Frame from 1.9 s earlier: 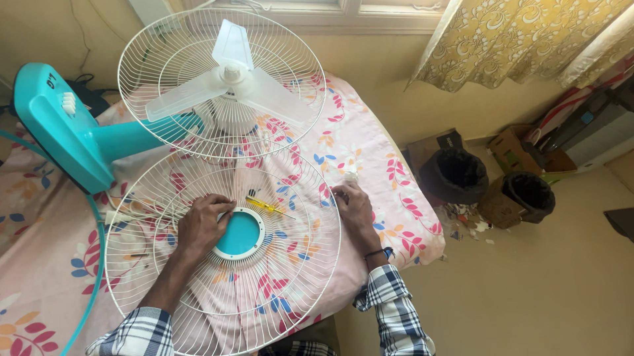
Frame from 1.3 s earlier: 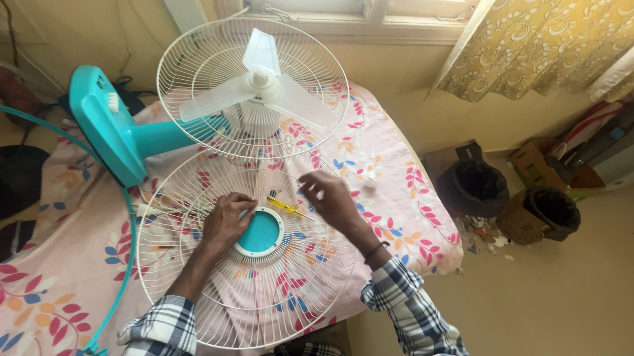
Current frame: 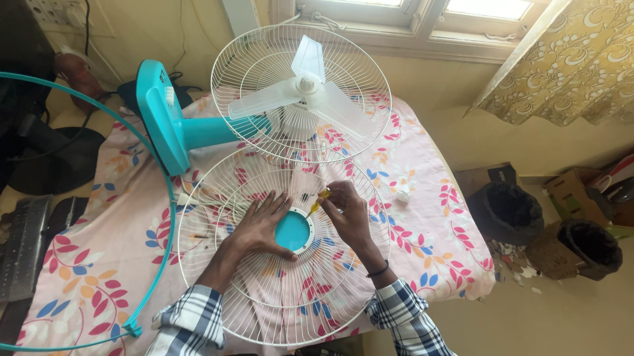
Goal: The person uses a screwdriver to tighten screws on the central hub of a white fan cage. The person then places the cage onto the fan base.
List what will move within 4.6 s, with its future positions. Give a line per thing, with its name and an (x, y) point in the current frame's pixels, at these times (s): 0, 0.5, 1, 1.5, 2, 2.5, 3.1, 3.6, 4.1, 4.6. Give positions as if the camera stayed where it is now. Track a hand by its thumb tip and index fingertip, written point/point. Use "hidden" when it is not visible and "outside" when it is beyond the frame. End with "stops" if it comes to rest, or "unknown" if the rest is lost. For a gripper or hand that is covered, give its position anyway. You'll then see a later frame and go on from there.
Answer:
yellow-handled screwdriver: (317, 204) (319, 212) (317, 218) (315, 220) (312, 220) (311, 222) (307, 226) stops
left hand: (291, 264)/(288, 200) (268, 209)/(276, 188) (263, 220)/(282, 199) (266, 214)/(278, 204) (269, 213)/(277, 203) (270, 212)/(277, 204) (267, 212)/(276, 204) (268, 213)/(276, 204) (268, 213)/(276, 205) (279, 226)/(276, 204)
right hand: (321, 200)/(328, 187) (321, 209)/(326, 192) (320, 214)/(321, 196) (319, 214)/(317, 197) (317, 215)/(314, 198) (315, 219)/(311, 203) (306, 227)/(307, 215) (307, 225)/(306, 216) (307, 230)/(298, 219) (303, 226)/(303, 213)

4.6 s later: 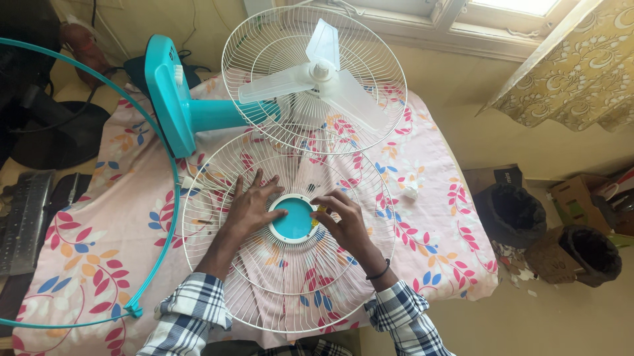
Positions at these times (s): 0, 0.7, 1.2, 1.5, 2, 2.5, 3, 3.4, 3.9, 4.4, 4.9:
left hand: (285, 214)/(283, 191) (285, 202)/(285, 182) (284, 200)/(284, 176) (284, 200)/(284, 177) (284, 200)/(283, 176) (284, 200)/(283, 175) (282, 192)/(284, 177) stops
right hand: (311, 216)/(311, 203) (312, 209)/(303, 200) (315, 205)/(311, 190) (314, 205)/(305, 193) (319, 202)/(319, 187) (312, 211)/(312, 197) (317, 205)/(307, 192) (311, 209)/(315, 198) (315, 205)/(310, 192) (316, 205)/(312, 189) (313, 209)/(315, 197)

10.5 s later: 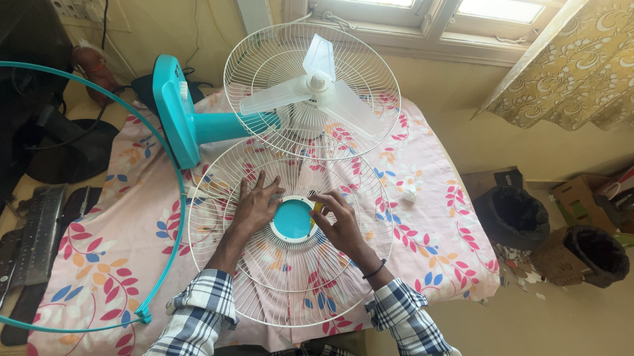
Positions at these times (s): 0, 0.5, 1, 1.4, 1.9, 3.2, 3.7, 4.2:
right hand: (311, 213)/(311, 197) (315, 213)/(313, 197) (316, 212)/(314, 194) (319, 213)/(313, 201) (316, 209)/(316, 190) (309, 217)/(312, 203) (324, 211)/(318, 197) (316, 210)/(317, 195)

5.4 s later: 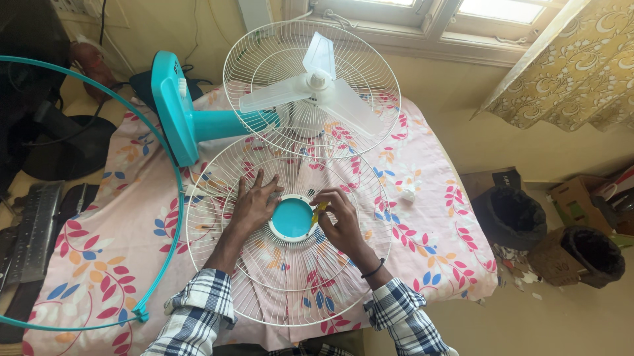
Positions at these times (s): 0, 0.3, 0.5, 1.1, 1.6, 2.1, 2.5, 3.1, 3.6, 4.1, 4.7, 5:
right hand: (322, 212)/(315, 200) (309, 214)/(309, 201) (309, 213)/(311, 199) (318, 216)/(316, 198) (317, 212)/(318, 196) (310, 212)/(316, 199) (320, 211)/(317, 196) (314, 210)/(321, 195) (313, 212)/(315, 201) (315, 210)/(317, 192) (313, 210)/(319, 195) (322, 210)/(317, 198)

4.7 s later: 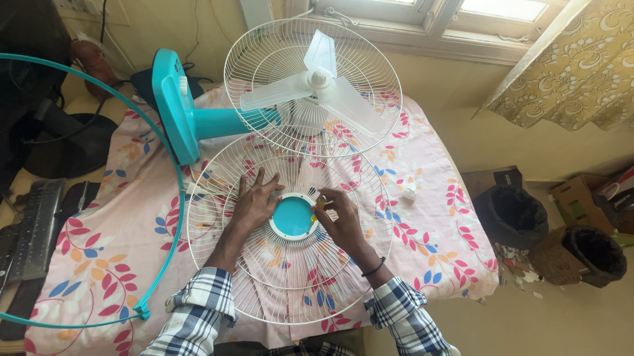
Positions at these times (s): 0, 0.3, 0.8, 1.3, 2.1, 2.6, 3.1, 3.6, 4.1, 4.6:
yellow-handled screwdriver: (317, 211) (316, 215) (334, 196) (322, 202) stops
right hand: (314, 208)/(320, 194) (323, 209)/(318, 197) (326, 196)/(343, 189) (318, 212)/(318, 197) (306, 234)/(308, 230) (309, 235)/(304, 230) (309, 230)/(311, 226) (330, 201)/(331, 198) (403, 199)/(405, 195) (380, 210)/(383, 204)

